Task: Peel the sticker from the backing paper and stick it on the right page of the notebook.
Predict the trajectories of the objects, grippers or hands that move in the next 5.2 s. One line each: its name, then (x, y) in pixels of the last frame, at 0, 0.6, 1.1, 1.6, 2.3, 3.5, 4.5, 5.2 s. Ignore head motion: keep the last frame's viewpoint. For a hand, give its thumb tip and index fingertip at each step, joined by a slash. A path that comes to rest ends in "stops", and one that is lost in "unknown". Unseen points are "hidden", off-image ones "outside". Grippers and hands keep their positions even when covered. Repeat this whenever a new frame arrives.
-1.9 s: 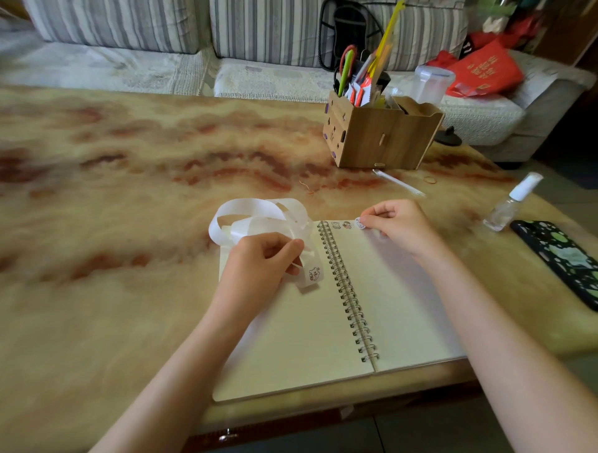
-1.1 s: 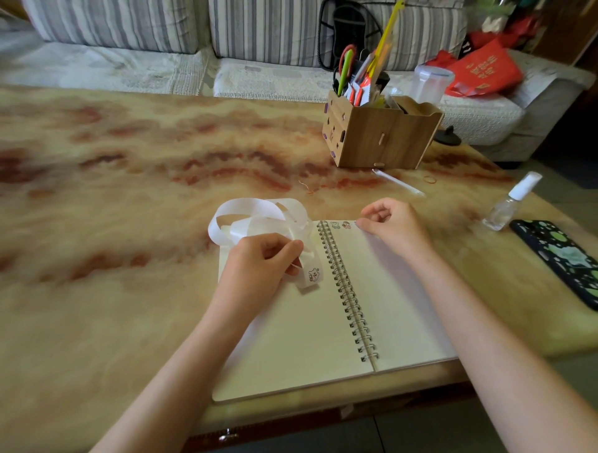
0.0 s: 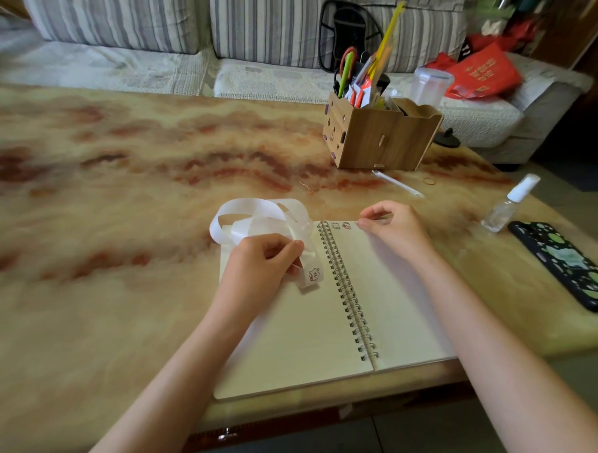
white backing paper strip: (266, 223) (267, 210) (266, 205) (262, 205) (263, 208) (262, 219) stops
small round cartoon sticker: (314, 274) (305, 247) (298, 238) (299, 229) (299, 237) (371, 222) stops
small outlined cartoon sticker: hidden hidden (305, 250) (305, 245) (305, 251) (309, 268) stops
left hand: (297, 241)/(305, 258) (280, 218)/(292, 237) (271, 210)/(285, 228) (287, 217)/(297, 230) (288, 222)/(296, 235) (295, 238)/(303, 255) stops
right hand: (356, 220)/(359, 216) (323, 203)/(325, 207) (300, 237)/(303, 221) (302, 228)/(304, 221) (301, 233)/(303, 231) (370, 218)/(372, 219) (367, 222)/(370, 221) (366, 217)/(375, 212)

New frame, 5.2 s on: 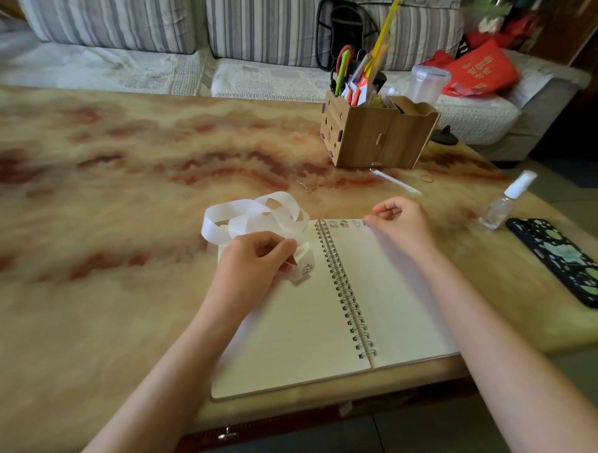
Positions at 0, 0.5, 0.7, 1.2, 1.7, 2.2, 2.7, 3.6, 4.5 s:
white backing paper strip: (260, 219) (260, 218) (260, 216) (261, 205) (259, 204) (259, 205) (258, 208) (259, 218) (259, 218)
small outlined cartoon sticker: (306, 269) (306, 267) (305, 262) (297, 242) (299, 233) (298, 235) (301, 237) (380, 217) (377, 220)
small dark and pink cartoon sticker: hidden hidden hidden hidden (306, 250) (302, 253) (306, 248) (313, 268) (313, 269)
left hand: (291, 239)/(298, 257) (290, 237)/(297, 256) (286, 233)/(296, 248) (273, 215)/(285, 231) (284, 218)/(294, 232) (287, 219)/(296, 231) (286, 224)/(294, 239) (292, 237)/(300, 252) (294, 239)/(301, 253)
right hand: (364, 216)/(372, 210) (372, 220)/(370, 212) (383, 213)/(376, 206) (300, 230)/(305, 221) (303, 230)/(301, 224) (300, 233)/(301, 228) (300, 234)/(307, 232) (382, 216)/(383, 216) (378, 219)/(380, 217)

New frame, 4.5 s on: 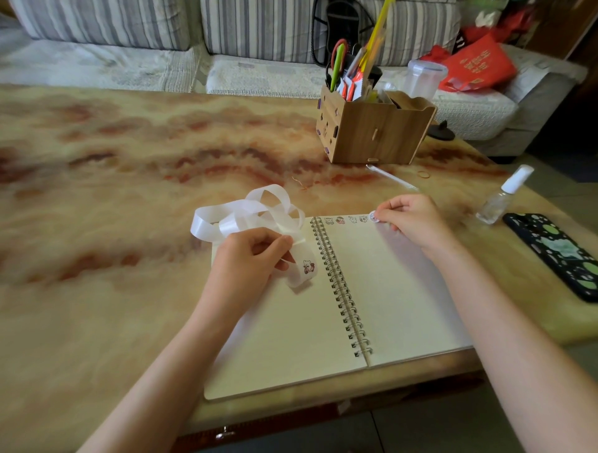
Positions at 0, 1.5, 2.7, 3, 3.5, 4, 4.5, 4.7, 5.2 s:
white backing paper strip: (252, 216) (253, 215) (257, 200) (253, 200) (253, 202) (254, 207) (253, 216) stops
small dark and pink cartoon sticker: (308, 266) (308, 270) (293, 239) (295, 231) (296, 235) (303, 228) (393, 207) (389, 209) (387, 215)
small square-patterned sticker: hidden hidden (301, 254) (304, 248) (303, 251) (303, 254) (306, 267) stops
left hand: (289, 236)/(296, 250) (287, 239)/(295, 255) (265, 211)/(276, 222) (278, 212)/(291, 229) (282, 219)/(291, 231) (280, 224)/(287, 237) (289, 236)/(295, 250) stops
right hand: (374, 215)/(377, 213) (375, 215)/(376, 207) (298, 240)/(300, 221) (297, 229)/(297, 220) (297, 233)/(298, 229) (304, 229)/(308, 225) (394, 206)/(395, 208) (391, 208)/(391, 209) (387, 211)/(387, 211)

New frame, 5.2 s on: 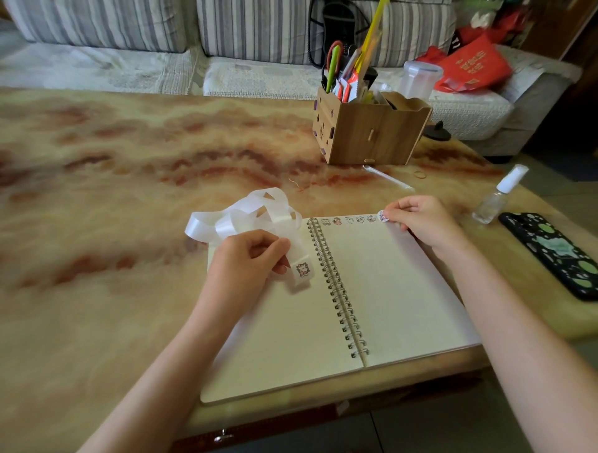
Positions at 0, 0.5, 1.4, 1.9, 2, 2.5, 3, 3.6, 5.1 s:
white backing paper strip: (249, 218) (249, 218) (249, 218) (248, 218) (248, 218) (249, 217) (255, 202) (255, 203) (247, 209)
small square-patterned sticker: (303, 269) (302, 268) (302, 271) (302, 271) (302, 270) (302, 267) (289, 243) (292, 244) (296, 240)
left hand: (284, 238)/(292, 252) (285, 238)/(292, 252) (284, 241)/(291, 256) (284, 242)/(291, 256) (284, 242)/(291, 256) (282, 236)/(290, 251) (262, 216)/(273, 229) (264, 209)/(283, 230) (284, 226)/(293, 236)
right hand: (384, 212)/(383, 212) (384, 213)/(383, 212) (381, 215)/(390, 204) (384, 212)/(387, 208) (392, 212)/(390, 208) (402, 202)/(399, 197) (307, 221)/(312, 216) (295, 237)/(296, 228) (297, 236)/(299, 236)

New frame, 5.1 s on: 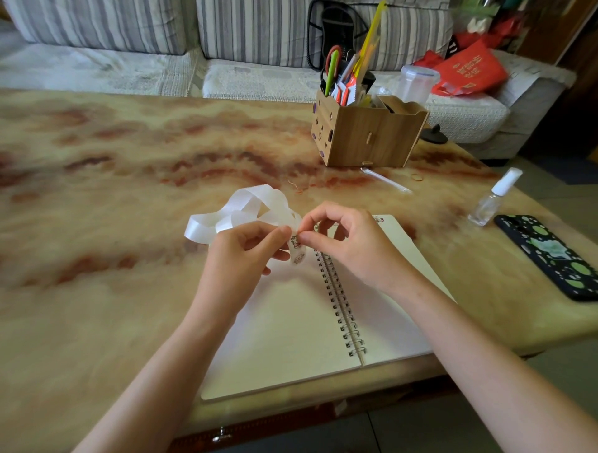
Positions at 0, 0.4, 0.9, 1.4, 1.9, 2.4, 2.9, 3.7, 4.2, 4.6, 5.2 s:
small square-patterned sticker: (295, 241) (319, 218) (391, 214) stops
small oval cartoon sticker: (298, 257) (299, 260) (299, 270) (299, 271) (299, 270) (299, 272) (299, 273) (301, 274) (296, 260) (287, 252) (291, 247)
left hand: (284, 227)/(292, 236) (279, 232)/(287, 244) (285, 239)/(291, 254) (286, 240)/(292, 254) (286, 241)/(292, 254) (286, 242)/(292, 255) (285, 243)/(291, 257) (285, 243)/(292, 256) (274, 229)/(283, 244) (265, 222)/(273, 234) (279, 231)/(285, 240)
right hand: (296, 237)/(298, 237) (321, 216)/(323, 214) (395, 214)/(394, 212) (392, 215)/(389, 215) (392, 214)/(389, 215) (388, 217)/(390, 215) (394, 217)/(395, 209) (397, 216)/(395, 211) (349, 192)/(344, 198) (288, 245)/(291, 235) (294, 242)/(291, 240)

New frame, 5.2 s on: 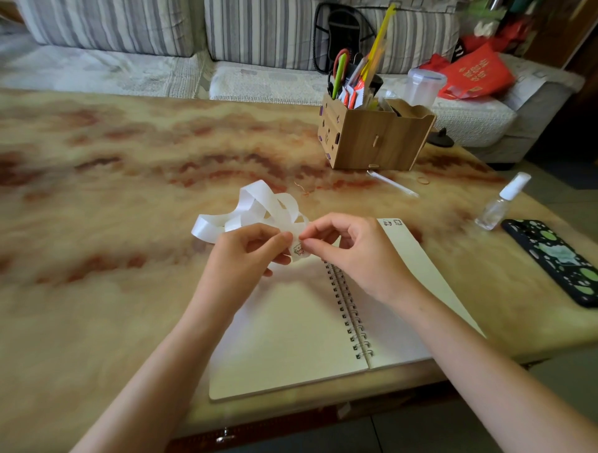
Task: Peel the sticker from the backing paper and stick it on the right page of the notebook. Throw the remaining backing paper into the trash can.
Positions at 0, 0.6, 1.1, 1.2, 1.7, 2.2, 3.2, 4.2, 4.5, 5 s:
white backing paper strip: (254, 211) (254, 213) (255, 217) (255, 216) (255, 220) (255, 220) (255, 220) (254, 221) (253, 219) (236, 214)
small oval cartoon sticker: (299, 248) (296, 253) (306, 229) (324, 213) (339, 230) (336, 233) (335, 235) (334, 233) (335, 235) hidden
left hand: (287, 233)/(293, 242) (288, 236)/(294, 245) (282, 233)/(290, 246) (281, 235)/(289, 246) (285, 240)/(291, 252) (286, 241)/(292, 254) (286, 242)/(292, 255) (286, 244)/(290, 258) (276, 245)/(278, 249) (243, 237)/(239, 239)
right hand: (302, 244)/(299, 242) (297, 249)/(301, 248) (307, 226)/(312, 228) (325, 212)/(328, 213) (336, 227)/(341, 229) (337, 230)/(338, 233) (331, 234)/(337, 232) (332, 229)/(341, 222) (343, 227)/(343, 222) (241, 231)/(247, 190)

